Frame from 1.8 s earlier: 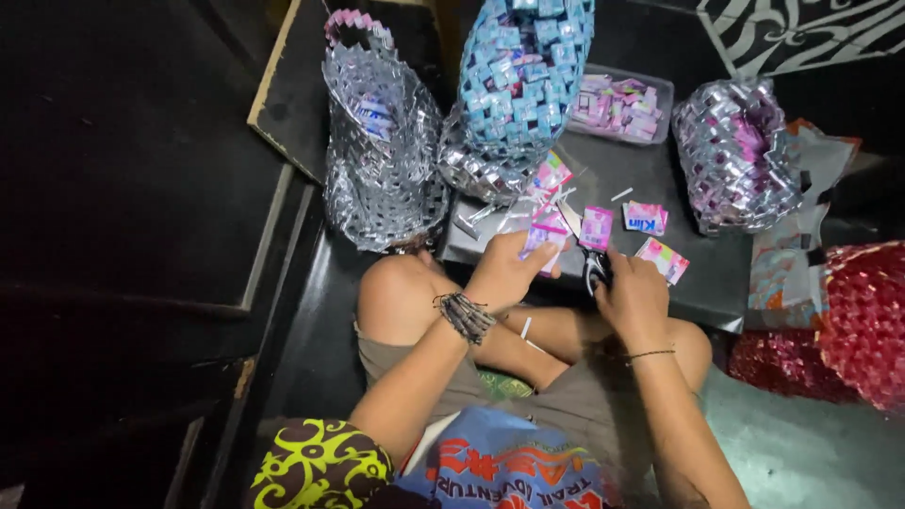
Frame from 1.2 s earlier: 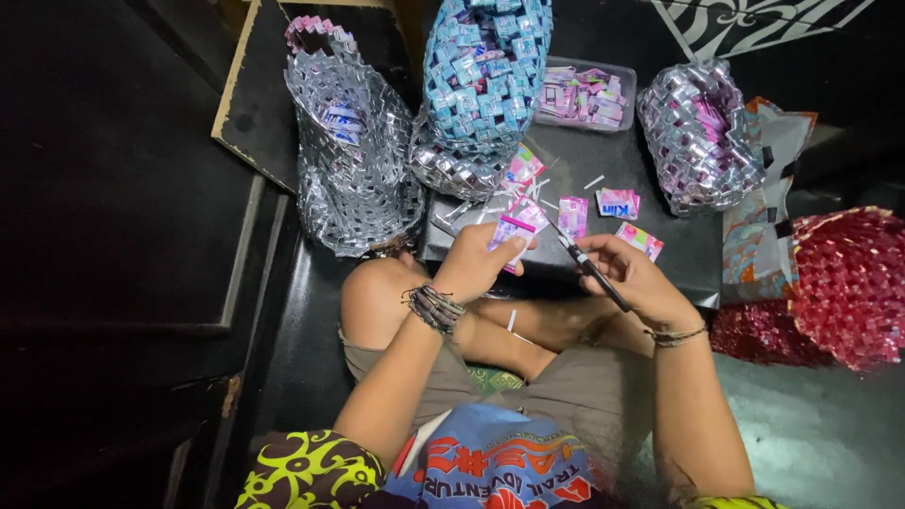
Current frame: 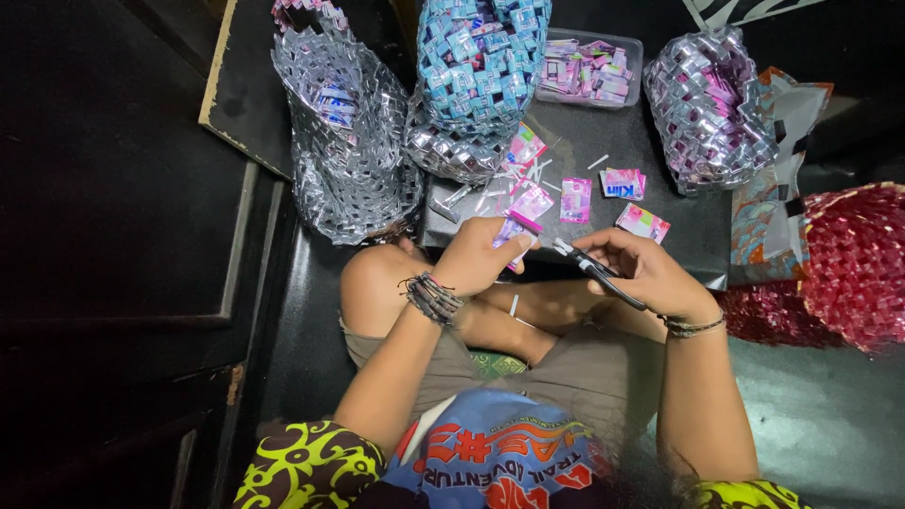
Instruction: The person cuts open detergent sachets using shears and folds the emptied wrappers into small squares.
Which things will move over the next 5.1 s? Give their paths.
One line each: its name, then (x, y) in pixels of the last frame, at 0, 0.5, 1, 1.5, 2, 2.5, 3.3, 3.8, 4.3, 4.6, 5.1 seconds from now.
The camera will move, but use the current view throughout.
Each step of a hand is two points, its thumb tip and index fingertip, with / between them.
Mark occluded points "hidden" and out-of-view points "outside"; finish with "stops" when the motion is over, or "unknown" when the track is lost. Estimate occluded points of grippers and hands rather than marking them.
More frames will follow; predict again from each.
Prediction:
black-and-white handled shears: (581, 260) (579, 260) (575, 227) (580, 213) (580, 213) (569, 218) (586, 258) (580, 259) stops
left hand: (530, 242)/(526, 264) (530, 240)/(524, 262) (522, 231)/(522, 255) (542, 247)/(547, 214) (527, 223)/(546, 226) (530, 221)/(536, 245) (530, 237)/(530, 268) (529, 246)/(532, 265) (526, 246)/(531, 268) (526, 245)/(534, 260) (527, 243)/(535, 258)
right hand: (585, 290)/(576, 246) (586, 290)/(577, 250) (584, 256)/(594, 222) (558, 233)/(542, 222) (579, 231)/(527, 234) (591, 258)/(591, 211) (590, 297)/(580, 247) (588, 300)/(573, 250) (586, 298)/(573, 251) (583, 290)/(572, 252) (586, 290)/(577, 253)

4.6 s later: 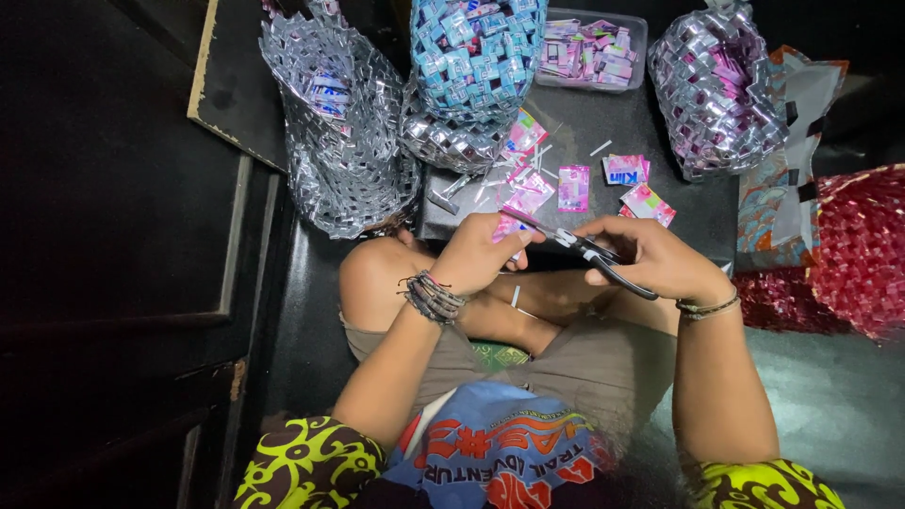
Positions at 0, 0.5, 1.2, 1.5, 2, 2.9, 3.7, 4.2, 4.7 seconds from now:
black-and-white handled shears: (580, 246) (580, 246) (589, 217) (563, 215) (586, 207) stops
pink Klin sachet with blue logo: (513, 226) (514, 225) (511, 220) (507, 218) (541, 210) (642, 153) (627, 134) stops
pink detergent sachet: (573, 188) (573, 188) (573, 188) (573, 188) (573, 188) (573, 188) (573, 188) (583, 172) (549, 203)
left hand: (526, 235)/(535, 250) (527, 233)/(535, 248) (525, 225)/(528, 252) (523, 220)/(531, 238) (545, 216)/(556, 231) (502, 208)/(514, 207) (499, 210)/(510, 208) (493, 213)/(505, 211) (541, 212)/(538, 206)
right hand: (585, 280)/(574, 242) (587, 280)/(579, 242) (594, 249)/(596, 211) (578, 245)/(582, 211) (544, 227)/(542, 221) (636, 166)/(645, 137) (592, 187)/(603, 162) (602, 171)/(611, 166) (552, 200)/(556, 174)

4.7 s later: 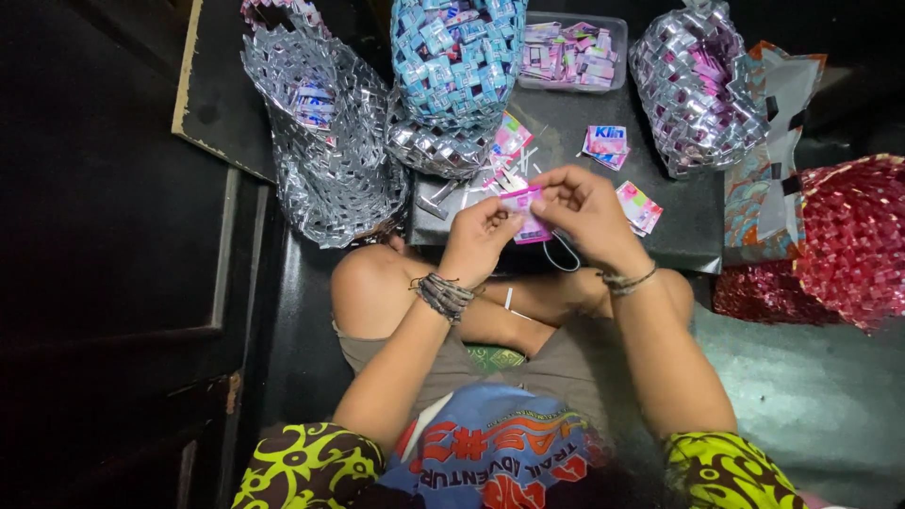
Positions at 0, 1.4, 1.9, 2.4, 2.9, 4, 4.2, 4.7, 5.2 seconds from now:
black-and-white handled shears: (556, 240) (556, 240) (556, 240) (556, 240) (556, 240) (577, 234) (546, 218) (552, 205) (594, 268)
pink detergent sachet: (526, 213) (528, 213) (516, 231) (517, 225) (491, 224) (499, 236) (509, 245) stops
left hand: (522, 220)/(520, 215) (506, 221)/(503, 215) (482, 225)/(514, 226) (490, 223)/(512, 233) (509, 212)/(506, 245) (515, 234)/(506, 255) (524, 247)/(513, 264) (529, 254)/(522, 280) (522, 256)/(525, 261)
right hand: (533, 208)/(535, 183) (532, 227)/(526, 242) (567, 226)/(505, 232) (560, 218)/(500, 218) (552, 243)/(525, 237) (573, 263)/(579, 218) (529, 245)/(550, 193) (548, 236)/(555, 201) (600, 320)/(594, 271)

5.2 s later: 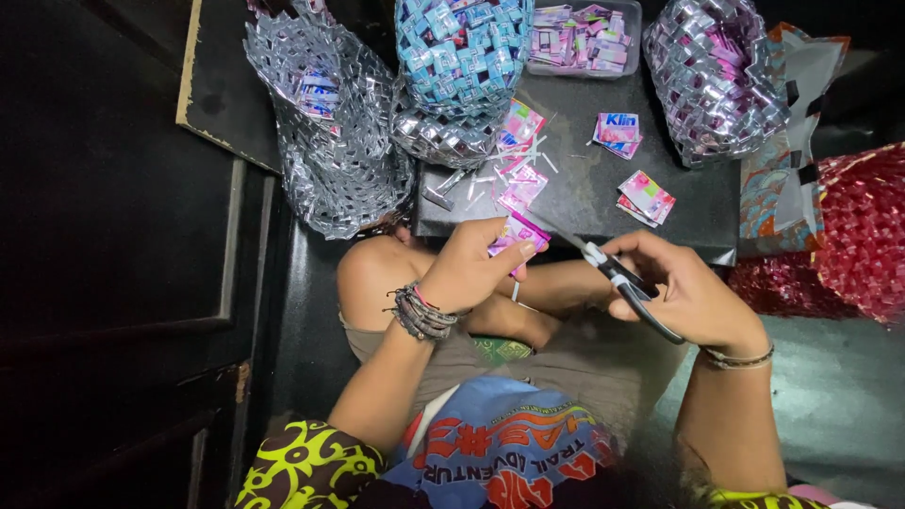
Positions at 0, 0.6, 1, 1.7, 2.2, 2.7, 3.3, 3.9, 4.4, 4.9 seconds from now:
black-and-white handled shears: (605, 264) (594, 269) (593, 268) (592, 269) (563, 208) (559, 199) (553, 197) (557, 193) (557, 201) (588, 247)
pink detergent sachet: (520, 236) (520, 238) (518, 238) (519, 237) (496, 222) (516, 214) (485, 202) (507, 221) (500, 221) (497, 225)
left hand: (530, 249)/(532, 253) (529, 249)/(529, 256) (528, 248)/(530, 253) (528, 248)/(525, 256) (514, 222)/(515, 234) (532, 241)/(537, 212) (497, 200)/(487, 236) (523, 221)/(506, 251) (515, 225)/(504, 249) (511, 225)/(495, 253)
right hand: (610, 315)/(604, 263) (598, 316)/(591, 267) (597, 310)/(589, 271) (598, 309)/(592, 275) (568, 236)/(582, 204) (555, 227)/(522, 229) (565, 222)/(562, 201) (574, 231)/(574, 188) (568, 229)/(573, 196) (577, 271)/(581, 224)

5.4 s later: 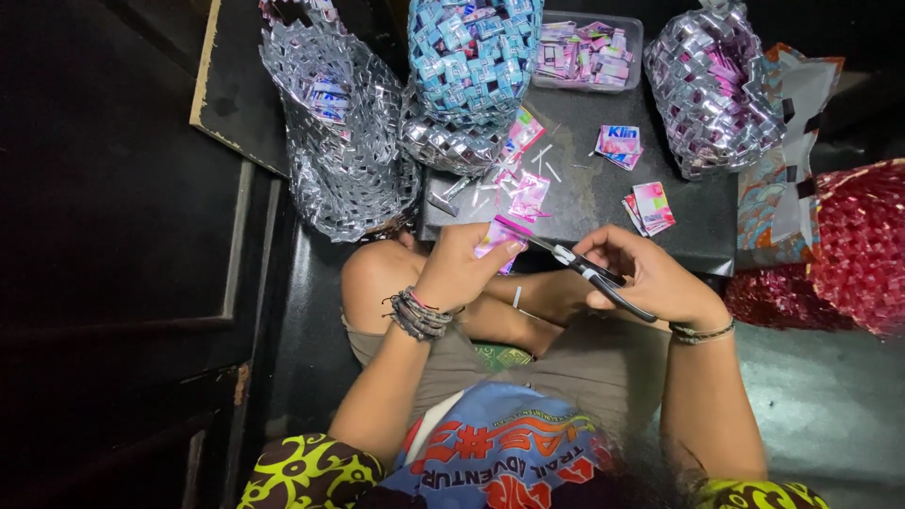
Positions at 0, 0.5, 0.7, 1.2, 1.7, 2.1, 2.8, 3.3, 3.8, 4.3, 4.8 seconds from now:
black-and-white handled shears: (580, 264) (574, 264) (576, 265) (578, 267) (584, 220) (568, 206) (577, 203) stops
pink detergent sachet: (505, 240) (508, 246) (510, 246) (514, 244) (501, 236) (493, 210) (513, 222) (523, 225) (518, 222) (517, 230) (541, 204)
left hand: (519, 243)/(493, 268) (523, 250)/(501, 271) (526, 250)/(506, 271) (525, 250)/(507, 268) (519, 236)/(512, 251) (494, 220)/(510, 215) (496, 233)/(527, 206) (509, 245)/(537, 215) (508, 245)/(536, 212) (486, 225)/(524, 201) (542, 214)/(555, 208)
right hand: (581, 309)/(578, 256) (577, 308)/(574, 260) (579, 305)/(577, 260) (582, 306)/(580, 264) (582, 248)/(602, 221) (574, 237)/(577, 206) (566, 209)/(533, 222) (559, 222)/(517, 234) (590, 207)/(536, 223) (574, 211)/(519, 246) (590, 219)/(577, 206)

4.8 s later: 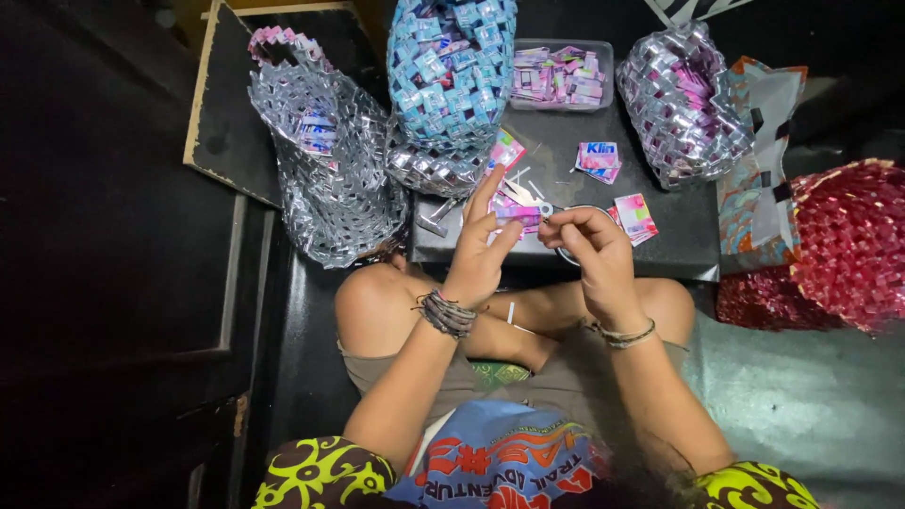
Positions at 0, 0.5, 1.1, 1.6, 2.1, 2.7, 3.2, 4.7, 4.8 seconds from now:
pink detergent sachet: (519, 216) (554, 224) (567, 205) (602, 145) (593, 143) (573, 130) (579, 121) stops
stack of pink-and-green sachets: (633, 219) (633, 219) (633, 219) (633, 219) (633, 219) (633, 219) (636, 205) (620, 164) (620, 164)
left hand: (520, 226)/(533, 219) (541, 236)/(545, 226) (538, 217)/(537, 205) (522, 226)/(521, 216) (509, 230)/(510, 215) (496, 235)/(498, 222) (505, 238)/(505, 226) (495, 243)/(498, 232) (495, 243)/(500, 231)
right hand: (566, 227)/(554, 217) (573, 216)/(572, 213) (587, 218)/(581, 205) (628, 142)/(631, 140) (601, 165)/(609, 119) (592, 149)/(578, 110) (632, 226)/(651, 187) (558, 160)/(546, 143) (554, 154)/(543, 139)

